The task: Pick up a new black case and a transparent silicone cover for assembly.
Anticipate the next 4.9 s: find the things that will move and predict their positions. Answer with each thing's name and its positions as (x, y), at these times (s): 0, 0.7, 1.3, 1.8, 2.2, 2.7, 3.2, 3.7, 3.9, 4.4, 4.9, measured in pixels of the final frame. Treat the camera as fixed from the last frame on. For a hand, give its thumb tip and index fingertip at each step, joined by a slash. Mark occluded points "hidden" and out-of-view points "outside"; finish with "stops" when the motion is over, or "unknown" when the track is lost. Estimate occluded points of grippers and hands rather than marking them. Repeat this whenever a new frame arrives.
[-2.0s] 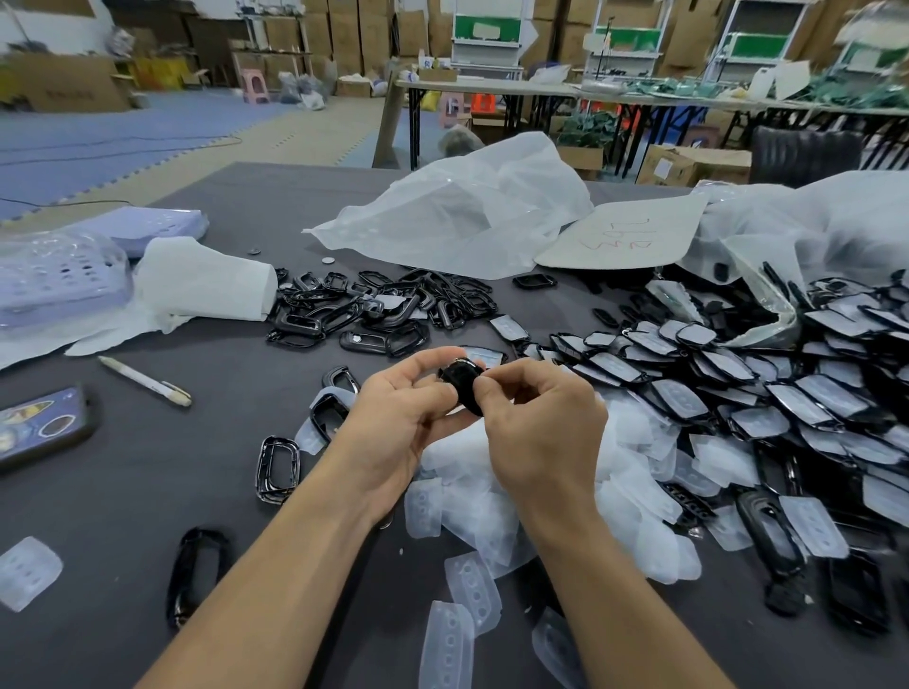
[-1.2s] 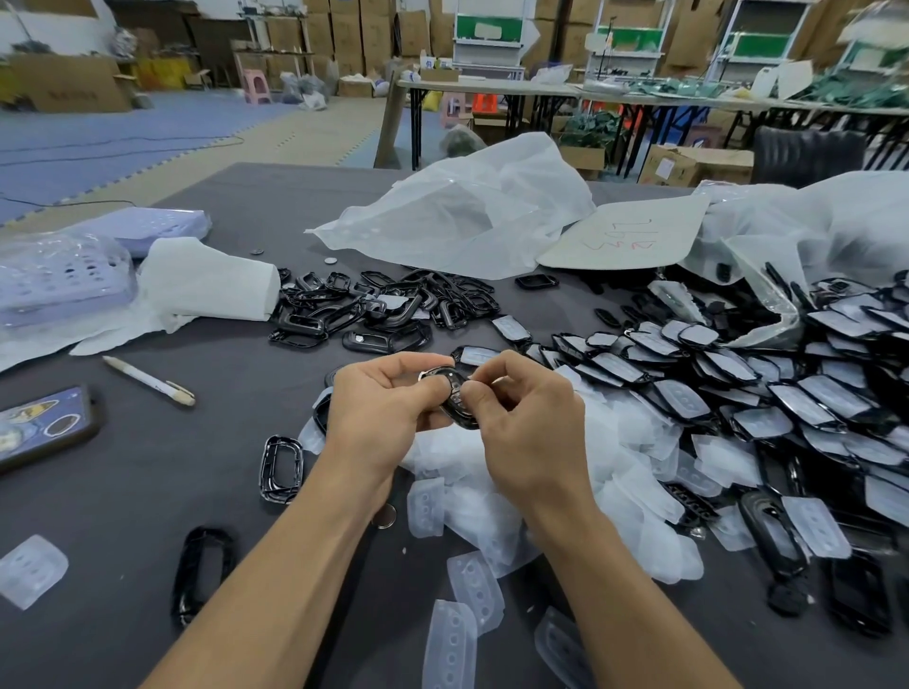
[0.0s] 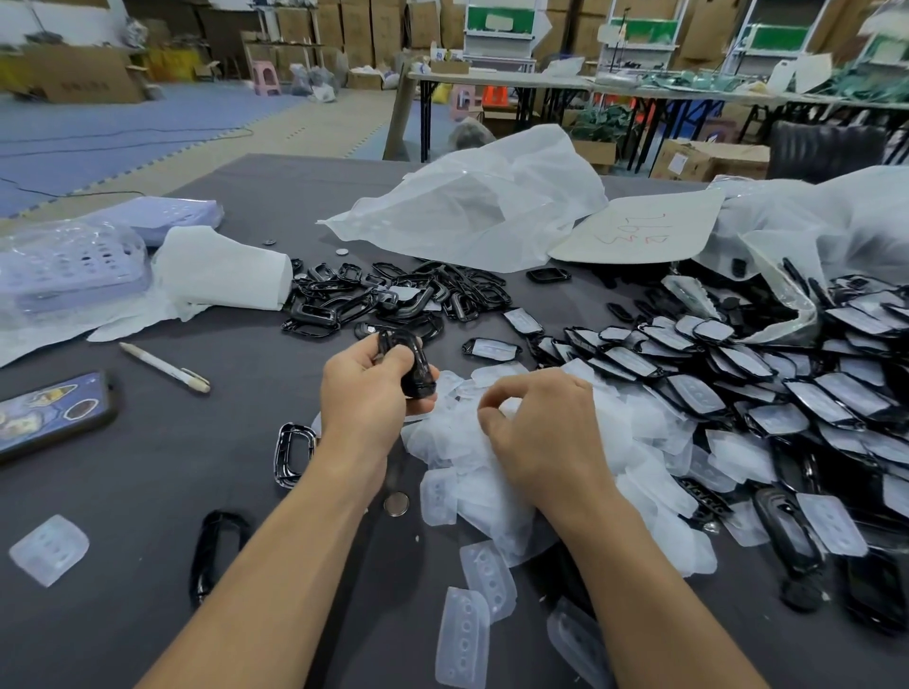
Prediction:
black key fob case: (409, 362) (425, 374) (437, 381) (457, 382) (458, 385) (470, 392) (496, 400) (500, 402) (492, 396) (485, 388) (485, 391)
transparent silicone cover: hidden hidden hidden (498, 368) (500, 373) (507, 380) (494, 396) (497, 394) (489, 389) stops
left hand: (398, 355)/(418, 358) (420, 362)/(441, 364) (433, 368)/(455, 370) (457, 371)/(483, 357) (463, 374)/(491, 376) (470, 380)/(491, 380) (508, 407)/(522, 395) (485, 422)/(518, 403) (488, 421)/(518, 391) (469, 377)/(484, 375) (469, 377)/(485, 372)
right hand: (484, 404)/(476, 408) (493, 417)/(503, 424) (493, 418)/(508, 423) (504, 385)/(510, 369) (503, 352)/(499, 367) (508, 368)/(508, 365) (486, 374)/(492, 377) (485, 379)/(506, 380) (484, 377)/(509, 384) (490, 387)/(496, 386) (490, 381)/(490, 387)

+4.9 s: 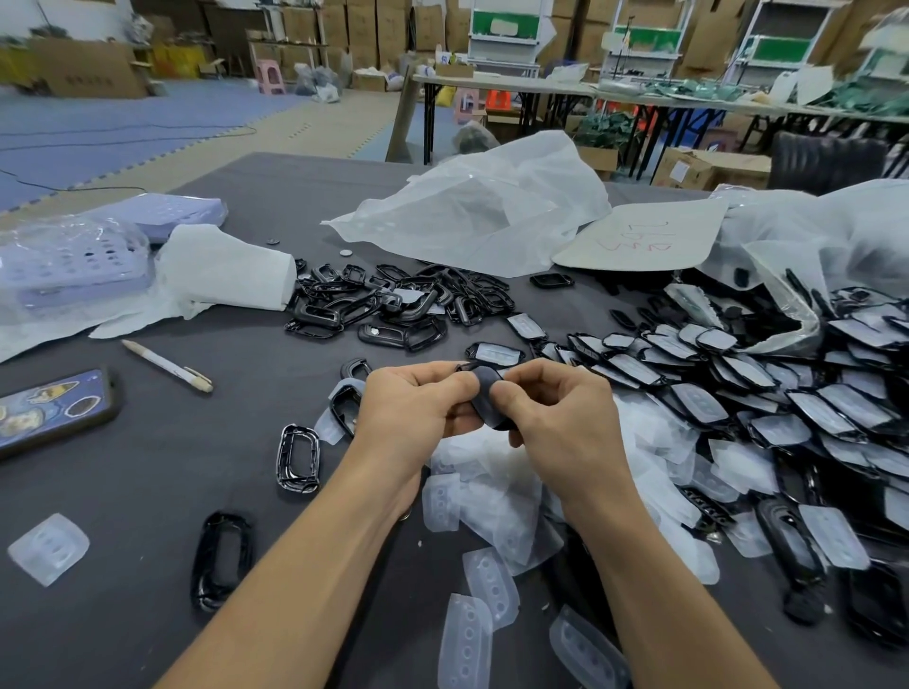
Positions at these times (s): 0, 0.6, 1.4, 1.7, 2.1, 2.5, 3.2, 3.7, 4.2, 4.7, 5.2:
left hand: (473, 381)/(490, 377) (474, 386)/(491, 381) (477, 386)/(496, 374) (473, 387)/(487, 377) (465, 394)/(496, 376) (472, 394)/(486, 386) (476, 371)/(492, 367) (480, 365)/(492, 370) (468, 392)/(485, 391) (467, 393)/(485, 391) (454, 374)/(466, 375)
right hand: (494, 386)/(494, 392) (489, 387)/(496, 389) (492, 395)/(497, 392) (493, 390)/(493, 386) (498, 387)/(496, 383) (497, 392)/(493, 384) (515, 383)/(499, 374) (500, 398)/(491, 369) (517, 392)/(503, 380) (494, 409)/(488, 362) (632, 377)/(693, 319)

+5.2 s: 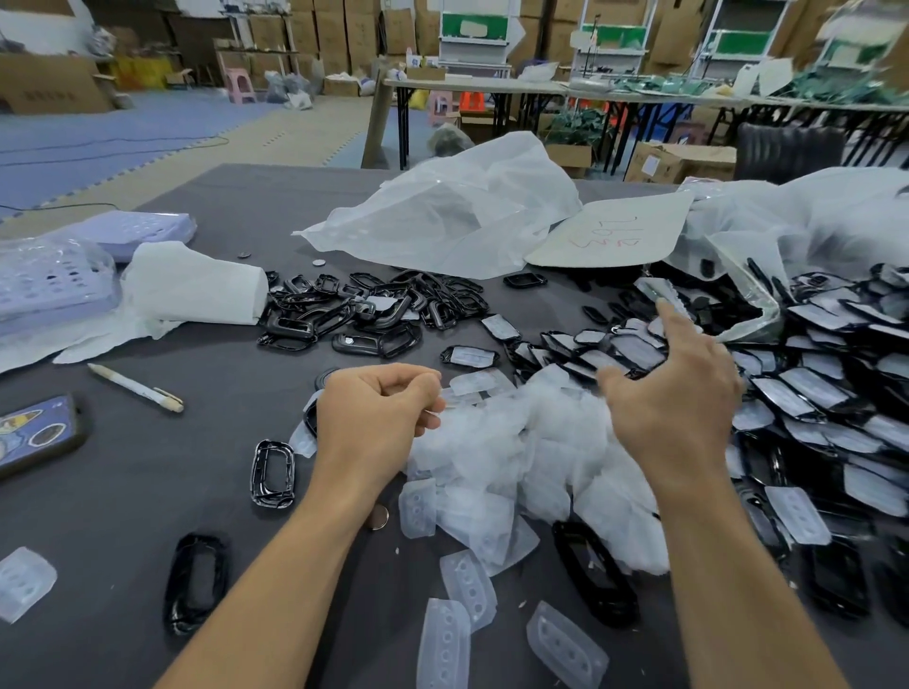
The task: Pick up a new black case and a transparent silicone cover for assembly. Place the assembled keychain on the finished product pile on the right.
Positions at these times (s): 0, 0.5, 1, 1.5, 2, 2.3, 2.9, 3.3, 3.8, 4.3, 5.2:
black key fob case: (401, 340) (401, 340) (408, 331) (419, 348) (409, 348) (453, 362) (470, 360) (469, 364) (458, 368) (468, 369) (461, 375)
small black oval insert: hidden hidden hidden hidden (466, 334) (464, 378) (468, 367) (469, 371) (458, 369) (467, 371) (462, 376)
left hand: (427, 379)/(438, 380) (367, 395)/(364, 369) (373, 333)/(372, 288) (404, 354)/(414, 351) (397, 358)/(397, 348) (431, 383)/(449, 361) (449, 390)/(468, 358) (446, 383)/(444, 355) (437, 382)/(430, 339) (441, 376)/(446, 348) (437, 376)/(447, 346)
right hand: (601, 372)/(656, 312) (482, 405)/(467, 382) (479, 403)/(465, 391) (588, 319)/(594, 317) (478, 338)/(466, 321) (470, 382)/(472, 368) (468, 367)/(479, 355) (479, 376)/(481, 363) (473, 374)/(471, 375) (505, 348)/(471, 369) (494, 348)/(460, 368)

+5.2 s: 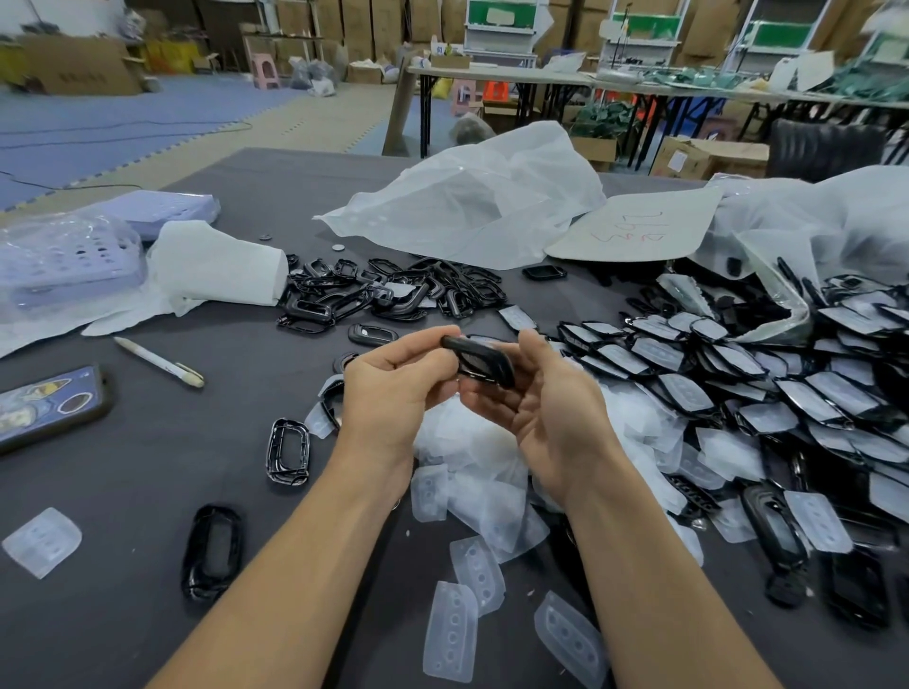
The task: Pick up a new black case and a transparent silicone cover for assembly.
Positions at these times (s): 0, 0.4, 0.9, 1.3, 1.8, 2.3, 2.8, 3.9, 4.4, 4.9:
black key fob case: (479, 361) (469, 363) (479, 395) (473, 386) (470, 368) (467, 368) (469, 368) (432, 364) (399, 358) (422, 368)
left hand: (453, 362)/(465, 332) (446, 361)/(458, 328) (473, 378)/(489, 346) (461, 378)/(471, 337) (471, 371)/(474, 361) (456, 357)/(454, 329) (464, 370)/(466, 335) (435, 369)/(448, 343) (389, 370)/(393, 340) (416, 375)/(424, 343)
right hand: (512, 337)/(477, 355) (493, 375)/(508, 360) (494, 363)/(455, 354) (480, 396)/(487, 363) (483, 371)/(480, 350) (473, 374)/(473, 364) (478, 376)/(478, 359) (444, 390)/(445, 365) (473, 403)/(466, 407) (484, 366)/(479, 392)

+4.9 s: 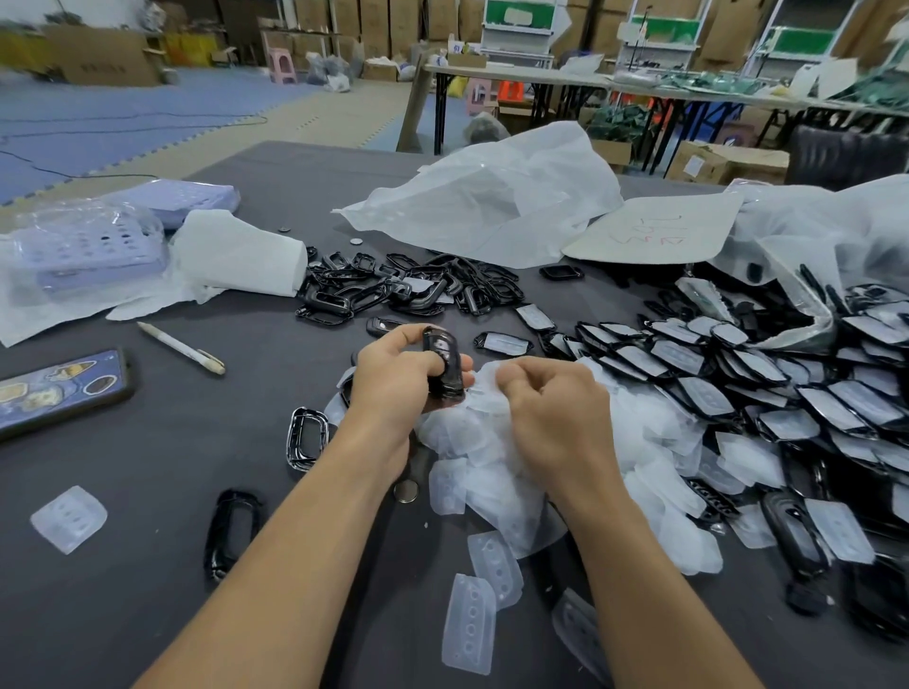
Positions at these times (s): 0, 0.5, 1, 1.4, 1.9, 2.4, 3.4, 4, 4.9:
black key fob case: (442, 364) (471, 379) (477, 390) (478, 397) (487, 378) (504, 386) (511, 388) (487, 368) (507, 366)
transparent silicone cover: (491, 378) (509, 356) (515, 355) (569, 338) (490, 386) (503, 379) (510, 382) (487, 367) (502, 364)
left hand: (435, 371)/(445, 338) (466, 385)/(500, 366) (469, 395)/(496, 383) (467, 394)/(492, 371) (495, 368)/(503, 353) (496, 375)/(516, 365) (507, 387)/(528, 364) (473, 352)/(469, 341) (480, 371)/(478, 365)
right hand: (505, 363)/(498, 389) (533, 333)/(502, 370) (531, 347)/(519, 355) (579, 331)/(579, 336) (491, 369)/(492, 369) (504, 358)/(514, 365) (510, 363)/(531, 377) (499, 384)/(501, 374) (511, 366)/(514, 344)

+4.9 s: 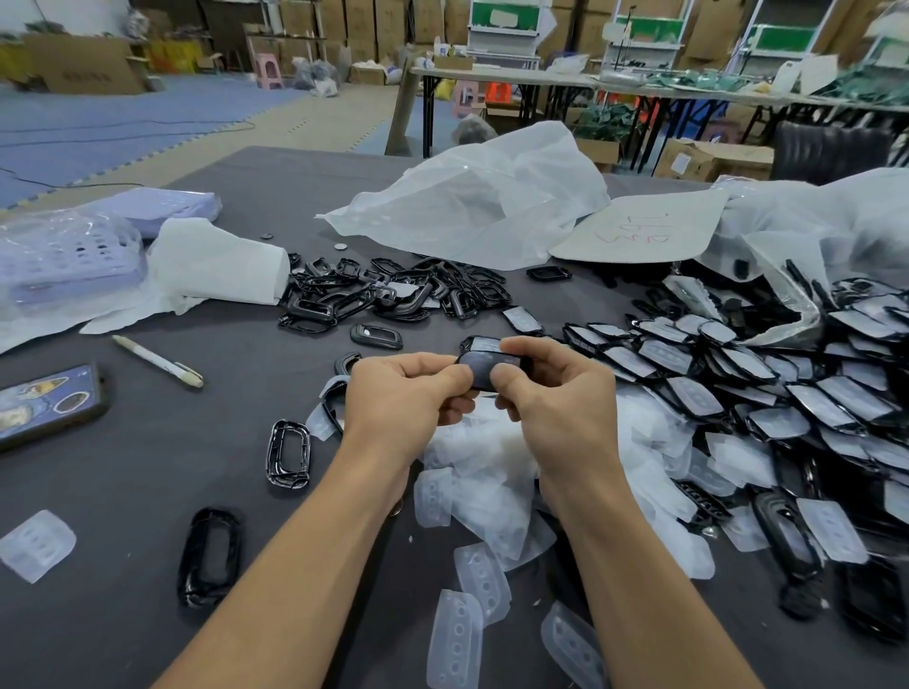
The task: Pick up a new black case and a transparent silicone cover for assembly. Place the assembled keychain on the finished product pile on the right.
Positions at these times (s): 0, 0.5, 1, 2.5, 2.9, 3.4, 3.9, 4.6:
left hand: (464, 376)/(461, 371) (447, 371)/(450, 361) (451, 371)/(454, 357) (459, 377)/(470, 361) (463, 376)/(474, 361) (464, 355)/(482, 370) (457, 375)/(464, 367) (381, 362)/(393, 326)
right hand: (495, 371)/(497, 349) (515, 357)/(521, 361) (483, 366)/(495, 367) (499, 367)/(499, 363) (496, 362)/(495, 370) (494, 381)/(477, 365) (475, 402)/(477, 345) (579, 333)/(578, 299)

